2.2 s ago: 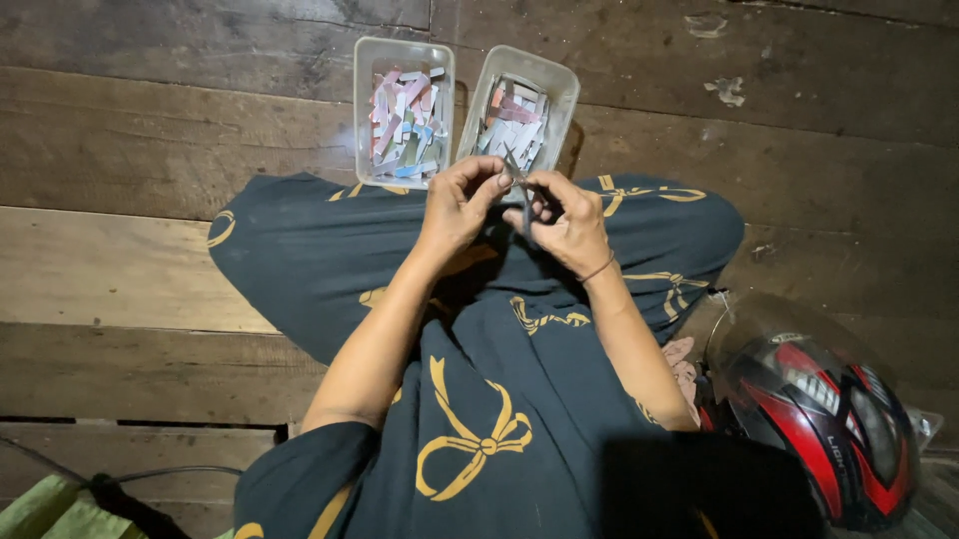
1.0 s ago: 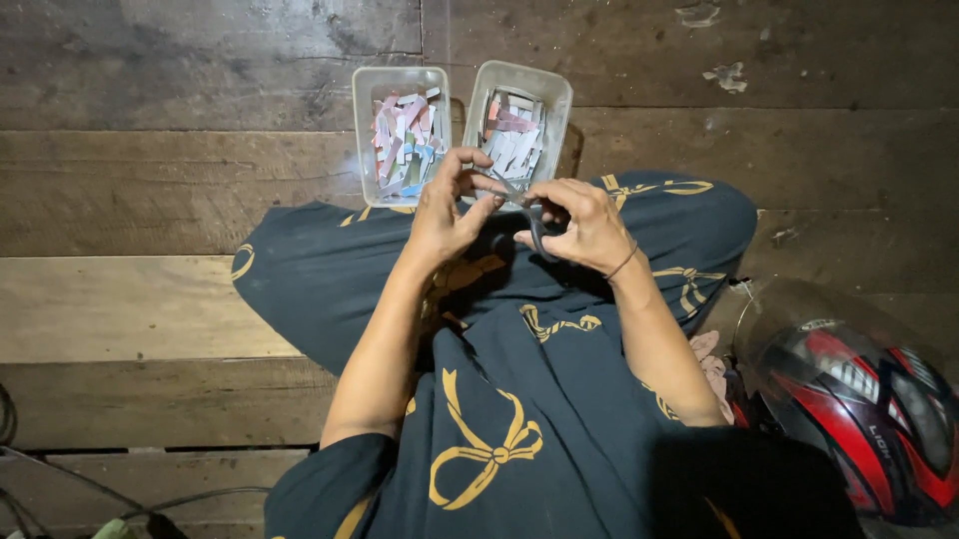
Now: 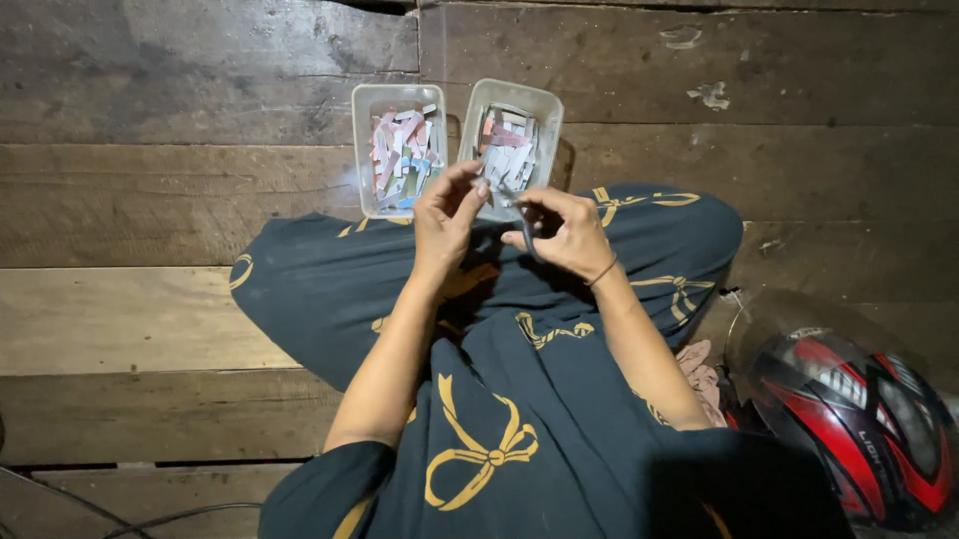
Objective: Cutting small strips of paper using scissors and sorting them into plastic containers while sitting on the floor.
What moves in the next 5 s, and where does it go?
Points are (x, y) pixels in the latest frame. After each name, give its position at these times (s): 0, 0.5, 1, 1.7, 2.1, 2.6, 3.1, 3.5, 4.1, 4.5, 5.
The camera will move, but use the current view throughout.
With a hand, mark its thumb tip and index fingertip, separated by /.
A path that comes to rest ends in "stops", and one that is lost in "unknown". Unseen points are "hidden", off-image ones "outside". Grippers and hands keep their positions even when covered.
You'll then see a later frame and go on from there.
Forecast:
black-handled scissors: (518, 213) (512, 211) (515, 208) (522, 216) (522, 217) (533, 201) (556, 195) (550, 201) (553, 198) (558, 196) (555, 174)
small pale paper strip: (481, 183) (485, 198) (489, 195) (495, 203) (495, 205) (457, 181) hidden hidden hidden hidden hidden
left hand: (486, 185)/(478, 158) (491, 206)/(474, 173) (493, 202)/(475, 175) (495, 210)/(484, 170) (492, 212)/(484, 175) (463, 196)/(451, 172) (498, 163)/(504, 160) (508, 163)/(507, 161) (503, 179)/(510, 179) (498, 173)/(505, 157) (527, 179)/(523, 160)
right hand: (501, 237)/(515, 200) (508, 237)/(516, 202) (506, 232)/(517, 202) (512, 237)/(525, 206) (515, 235)/(526, 207) (521, 217)/(531, 193) (535, 205)/(557, 184) (531, 207)/(554, 185) (532, 208)/(555, 185) (540, 204)/(560, 182) (525, 199)/(546, 174)

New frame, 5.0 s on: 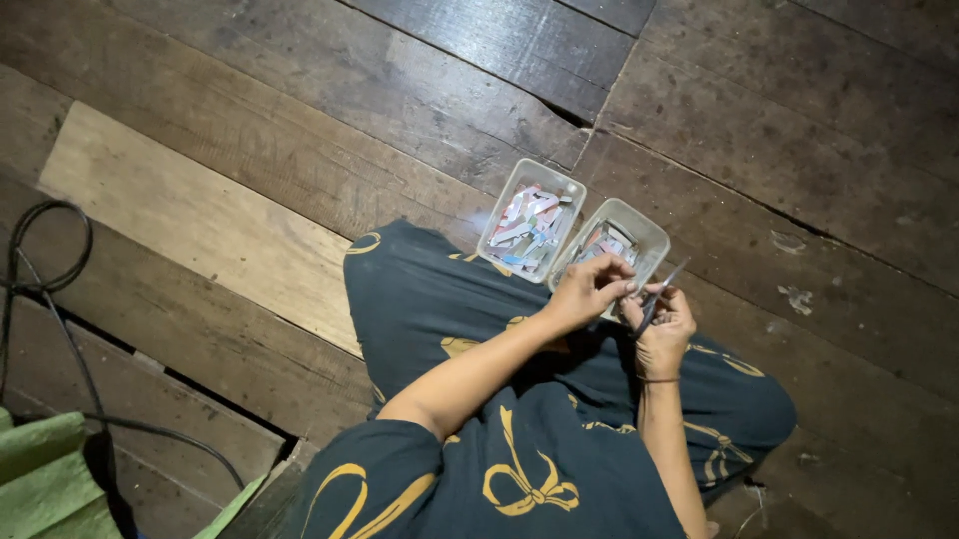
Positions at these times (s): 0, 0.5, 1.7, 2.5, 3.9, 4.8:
black-handled scissors: (656, 293) (718, 318) (663, 285) (659, 302) (618, 303) (626, 310)
small white paper strip: (632, 287) (681, 316) (636, 295) (636, 287) (603, 289) (605, 286)
left hand: (631, 286)/(634, 270) (385, 206)/(388, 202) (385, 192)/(364, 157) (621, 279)/(625, 263) (600, 290)/(607, 285) (602, 293)/(609, 255)
right hand: (622, 301)/(647, 290) (682, 313)/(708, 308) (626, 287)/(652, 275) (628, 296)/(652, 282) (597, 319)/(619, 296) (606, 329)/(629, 302)

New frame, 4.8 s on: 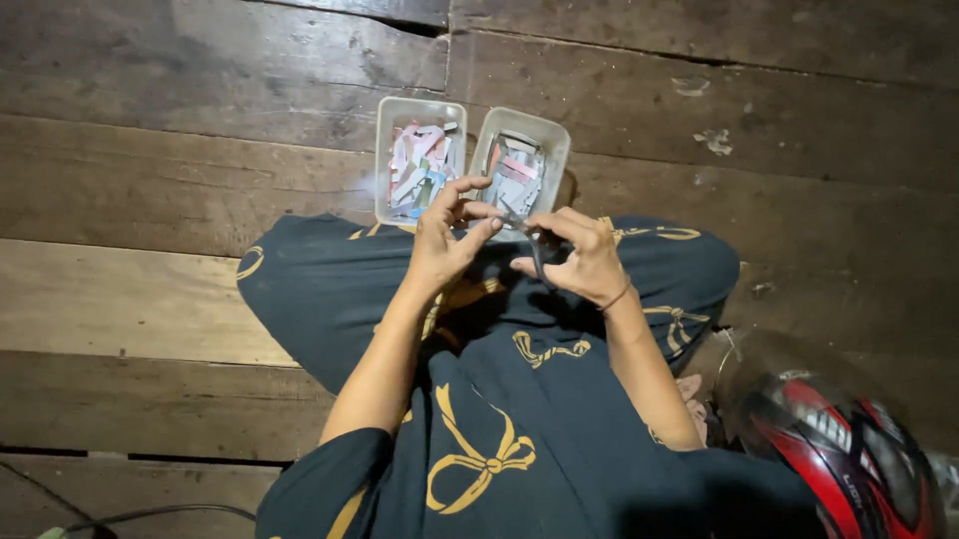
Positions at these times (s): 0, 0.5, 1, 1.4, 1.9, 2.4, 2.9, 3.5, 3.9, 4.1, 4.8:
small white paper strip: (499, 216) (501, 225) (502, 220) (473, 209) (491, 212) (502, 223) (500, 224) (503, 222) (503, 230) stops
left hand: (499, 225)/(491, 181) (494, 232)/(491, 197) (501, 229)/(493, 195) (479, 208)/(467, 195) (491, 210)/(484, 194) (500, 229)/(484, 201) (499, 229)/(482, 206) (506, 226)/(492, 209) (507, 237)/(497, 207) stops

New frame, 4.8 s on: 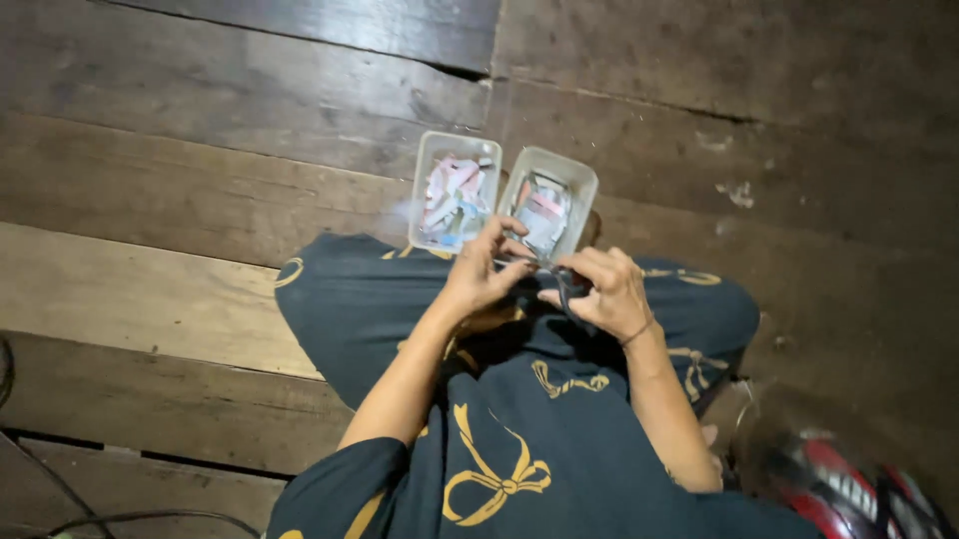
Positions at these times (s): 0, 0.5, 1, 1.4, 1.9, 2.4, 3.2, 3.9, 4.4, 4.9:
black-handled scissors: (554, 271) (567, 252) (567, 261) (578, 255) (590, 261) (590, 257) (588, 216) (539, 240) (522, 243) (523, 244)
small white paper strip: (529, 258) (477, 218) (436, 200) (444, 202) hidden hidden hidden hidden hidden hidden
small light-blue paper strip: hidden hidden hidden hidden hidden hidden (515, 251) (501, 221) stops
left hand: (530, 267)/(526, 232) (484, 226)/(483, 209) (433, 213)/(425, 187) (454, 216)/(447, 187) (554, 204)/(558, 199) (551, 216)/(553, 215) (508, 266)/(511, 242) (496, 231)/(499, 213) (505, 235)/(501, 210) (509, 235)/(502, 213)
right hand: (543, 294)/(559, 268) (553, 279)/(569, 254) (550, 279)/(567, 252) (560, 276)/(577, 249) (570, 266)/(594, 246) (571, 261)/(595, 245) (555, 228)/(578, 210) (520, 258)/(537, 230) (507, 264)/(525, 236) (508, 261)/(526, 233)

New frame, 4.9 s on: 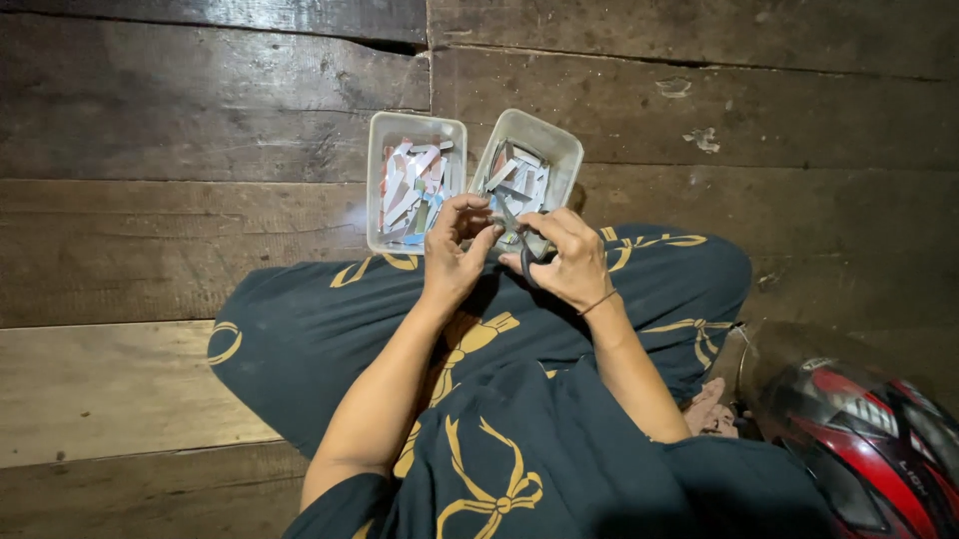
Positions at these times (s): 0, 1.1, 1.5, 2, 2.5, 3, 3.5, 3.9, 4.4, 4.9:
black-handled scissors: (518, 232) (524, 226) (535, 223) (522, 242) (521, 242) (529, 241) (530, 235) (523, 235) (523, 237) (538, 231)

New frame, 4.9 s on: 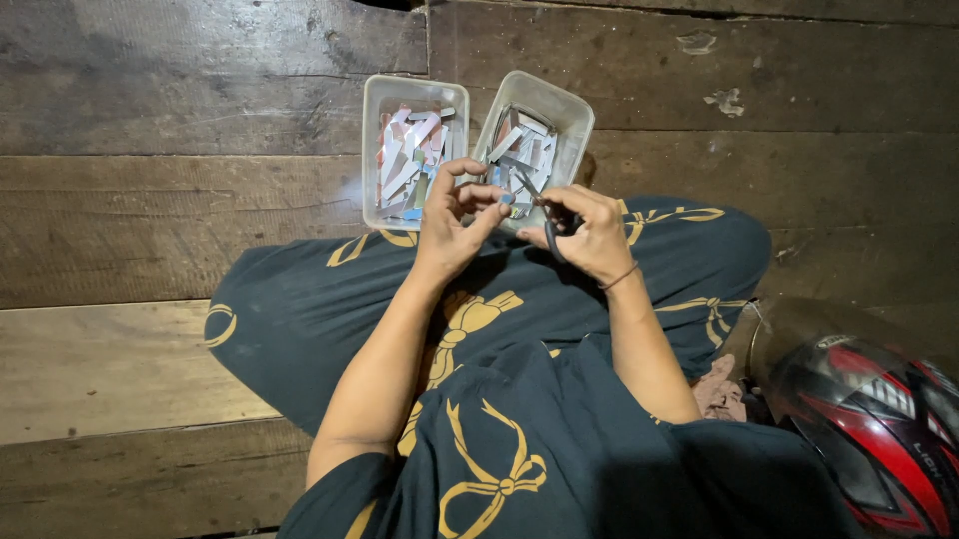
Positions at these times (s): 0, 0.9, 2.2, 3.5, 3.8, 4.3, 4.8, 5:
black-handled scissors: (544, 207) (530, 215) (585, 181) (584, 181) (548, 203) (532, 205) stops
left hand: (506, 206)/(482, 170) (499, 214)/(494, 179) (537, 182)/(535, 185) (516, 191)/(496, 148) (515, 191)/(507, 173) (516, 195)/(517, 178) (515, 200)/(518, 188) (514, 200)/(519, 190)
right hand: (517, 232)/(536, 204) (513, 240)/(531, 210) (559, 190)/(582, 168) (543, 194)/(568, 175) (514, 213)/(533, 190) (510, 230)/(533, 198) stops

